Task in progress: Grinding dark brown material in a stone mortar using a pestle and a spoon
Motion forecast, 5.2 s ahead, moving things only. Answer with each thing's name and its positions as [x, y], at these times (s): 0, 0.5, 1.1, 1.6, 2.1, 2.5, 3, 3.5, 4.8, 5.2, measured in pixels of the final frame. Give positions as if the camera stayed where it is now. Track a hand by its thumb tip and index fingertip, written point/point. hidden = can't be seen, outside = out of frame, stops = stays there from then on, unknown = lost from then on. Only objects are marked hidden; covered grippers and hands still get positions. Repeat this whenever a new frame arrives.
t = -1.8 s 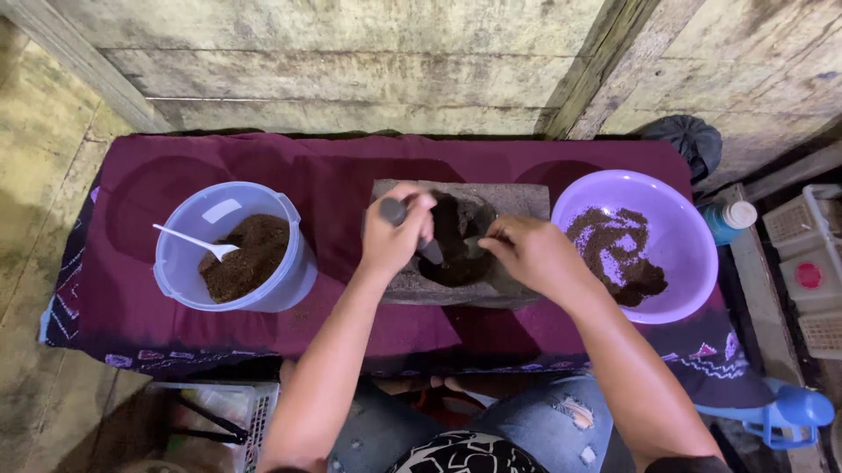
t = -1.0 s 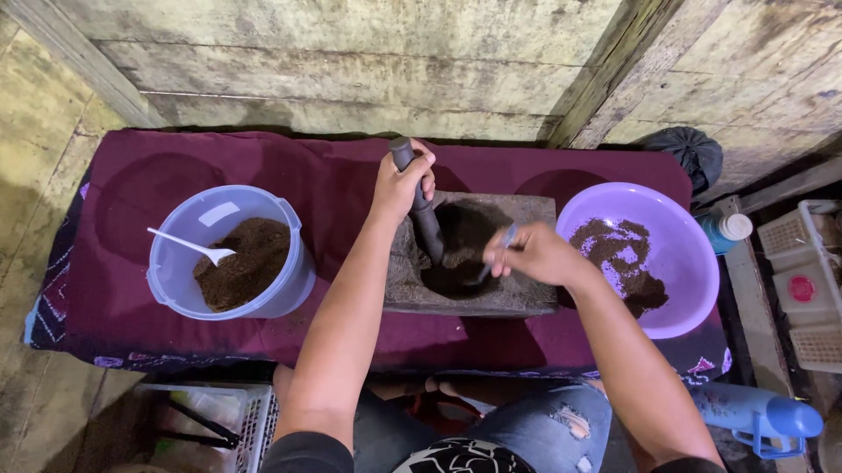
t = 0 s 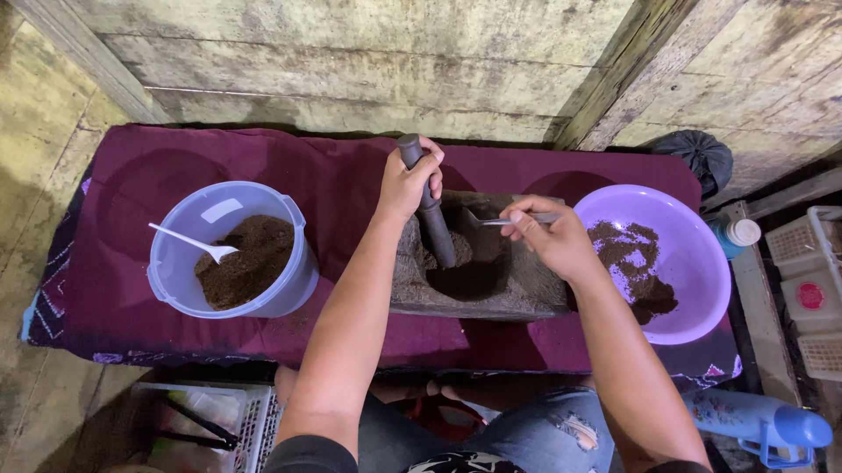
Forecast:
dark cylindrical pestle: [429, 204] [429, 204] [425, 202] [428, 199] [429, 202] [428, 200] [430, 202] [456, 209] [445, 246] [444, 260]
metal spoon: [505, 221] [479, 223] [495, 254] [492, 267] [501, 233] [506, 233] [496, 178] [494, 185] hidden hidden
left hand: [442, 153]/[441, 155] [442, 154]/[443, 155] [441, 155]/[442, 156] [442, 153]/[443, 155] [442, 155]/[443, 154] [442, 155]/[443, 153] [442, 156]/[443, 155] [492, 149]/[506, 139] [456, 201]/[446, 188] [460, 244]/[457, 229]
right hand: [513, 211]/[503, 217] [471, 225]/[470, 220] [497, 256]/[484, 257] [495, 263]/[492, 265] [495, 232]/[488, 226] [514, 234]/[505, 232] [501, 163]/[497, 164] [498, 168]/[500, 170] [517, 185]/[520, 188] [515, 190]/[520, 194]

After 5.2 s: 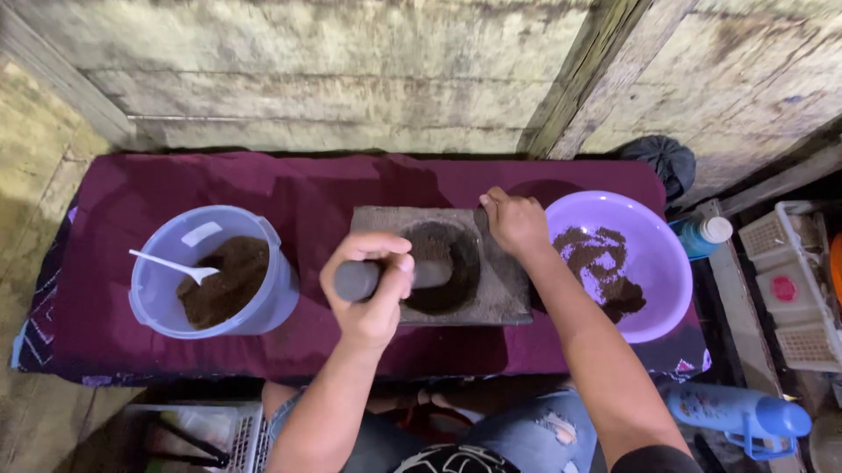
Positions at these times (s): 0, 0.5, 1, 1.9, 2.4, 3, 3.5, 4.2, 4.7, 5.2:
dark cylindrical pestle: [399, 275] [414, 286] [410, 281] [402, 292] [404, 292] [408, 294] [407, 293] [409, 290] [394, 283] [401, 288]
left hand: [414, 258]/[409, 245] [433, 268]/[436, 266] [428, 255]/[430, 258] [410, 270]/[420, 264] [416, 269]/[424, 259] [423, 268]/[428, 272] [422, 270]/[428, 272] [427, 267]/[437, 268] [409, 262]/[417, 259] [421, 269]/[430, 262]

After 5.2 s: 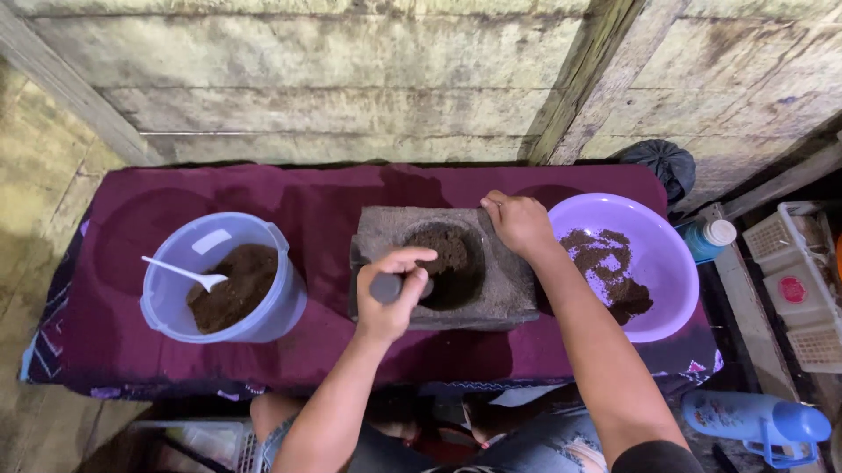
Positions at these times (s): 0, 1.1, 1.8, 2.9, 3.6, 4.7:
dark cylindrical pestle: [405, 286] [408, 302] [415, 288] [404, 283] [395, 291] [383, 276]
left hand: [425, 267]/[433, 259] [420, 288]/[419, 280] [431, 276]/[434, 271] [416, 268]/[420, 267] [395, 278]/[375, 264] [380, 255]/[382, 256]
right hand: [485, 202]/[489, 208] [484, 206]/[489, 211] [484, 205]/[488, 211] [487, 201]/[492, 207] [486, 203]/[491, 207] [472, 216]/[455, 214]

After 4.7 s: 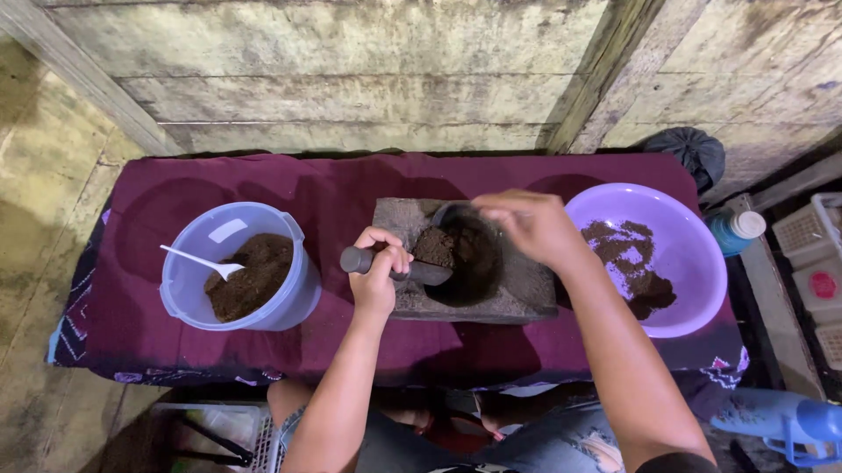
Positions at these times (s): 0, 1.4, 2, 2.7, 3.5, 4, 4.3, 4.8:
dark cylindrical pestle: [399, 268] [407, 173] [414, 187] [410, 189] stops
metal spoon: [466, 206] [499, 266] [512, 249] [532, 252] [478, 221] [473, 228] stops
left hand: [396, 247]/[398, 247] [396, 86]/[396, 111] [379, 136]/[375, 137] [371, 139]/[366, 143] [374, 136]/[372, 141] stops
right hand: [490, 208]/[472, 206] [505, 267]/[495, 268] [534, 255]/[524, 251] [544, 273]/[539, 274] [493, 225]/[487, 218] [494, 231]/[483, 224] [500, 233]/[489, 227] [496, 231]/[478, 222]

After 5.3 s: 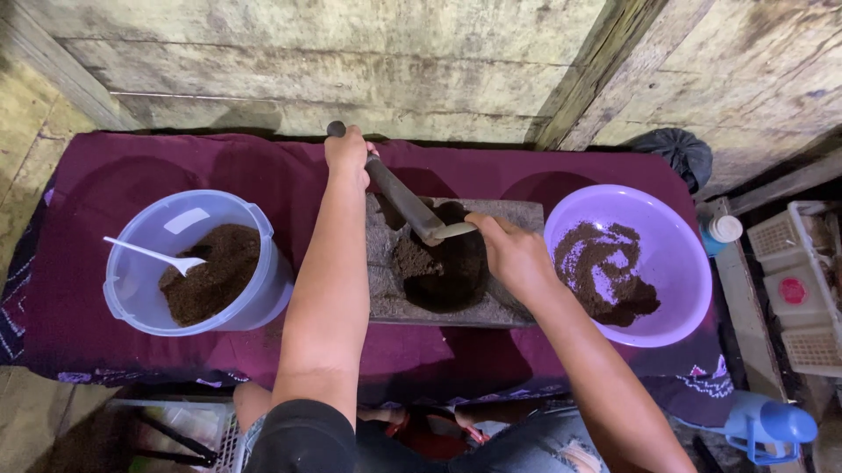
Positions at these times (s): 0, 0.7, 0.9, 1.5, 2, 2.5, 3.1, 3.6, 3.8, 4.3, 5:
metal spoon: [463, 227] [462, 230] [463, 225] [463, 225] [459, 231] [458, 236] [459, 241] [470, 228] [469, 229] [475, 221] [455, 245]
right hand: [487, 231]/[471, 220] [489, 230]/[467, 218] [491, 225]/[468, 213] [488, 233]/[471, 218] [484, 239]/[470, 228] [484, 238]/[460, 229] [486, 240]/[464, 232] [497, 230]/[476, 218] [494, 232]/[474, 223] [494, 237]/[484, 227] [481, 263]/[470, 247]

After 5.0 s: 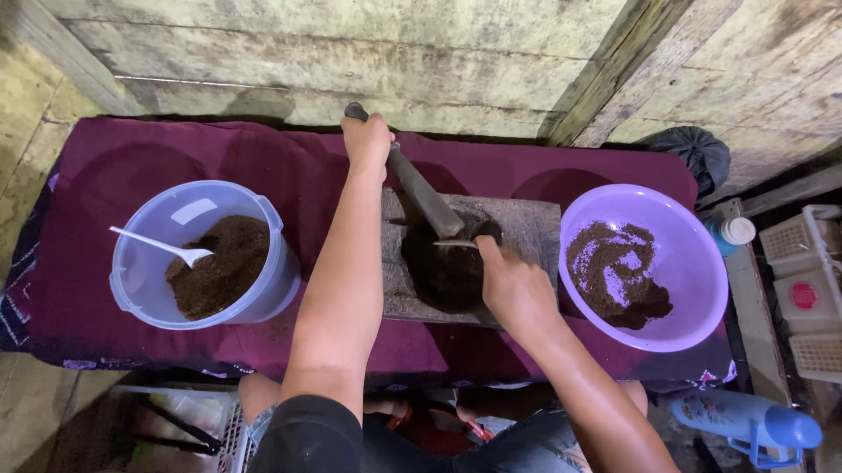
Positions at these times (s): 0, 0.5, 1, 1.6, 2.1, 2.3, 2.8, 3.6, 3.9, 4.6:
metal spoon: [467, 244] [475, 235] [469, 244] [470, 237] [467, 248] [467, 240] [490, 229] [490, 232] [489, 228] [489, 221]
left hand: [375, 117]/[358, 121] [375, 119]/[364, 122] [375, 120]/[365, 123] [365, 109]/[363, 104] [377, 101]/[350, 95] [377, 102]/[349, 95] [377, 105]/[351, 91] stops
right hand: [494, 263]/[483, 246] [504, 254]/[491, 240] [498, 259]/[484, 246] [494, 262]/[485, 237] [499, 269]/[484, 251] [497, 264]/[484, 243] [504, 261]/[504, 244] [506, 259]/[507, 243] [509, 256]/[509, 242] [515, 241]/[505, 215]

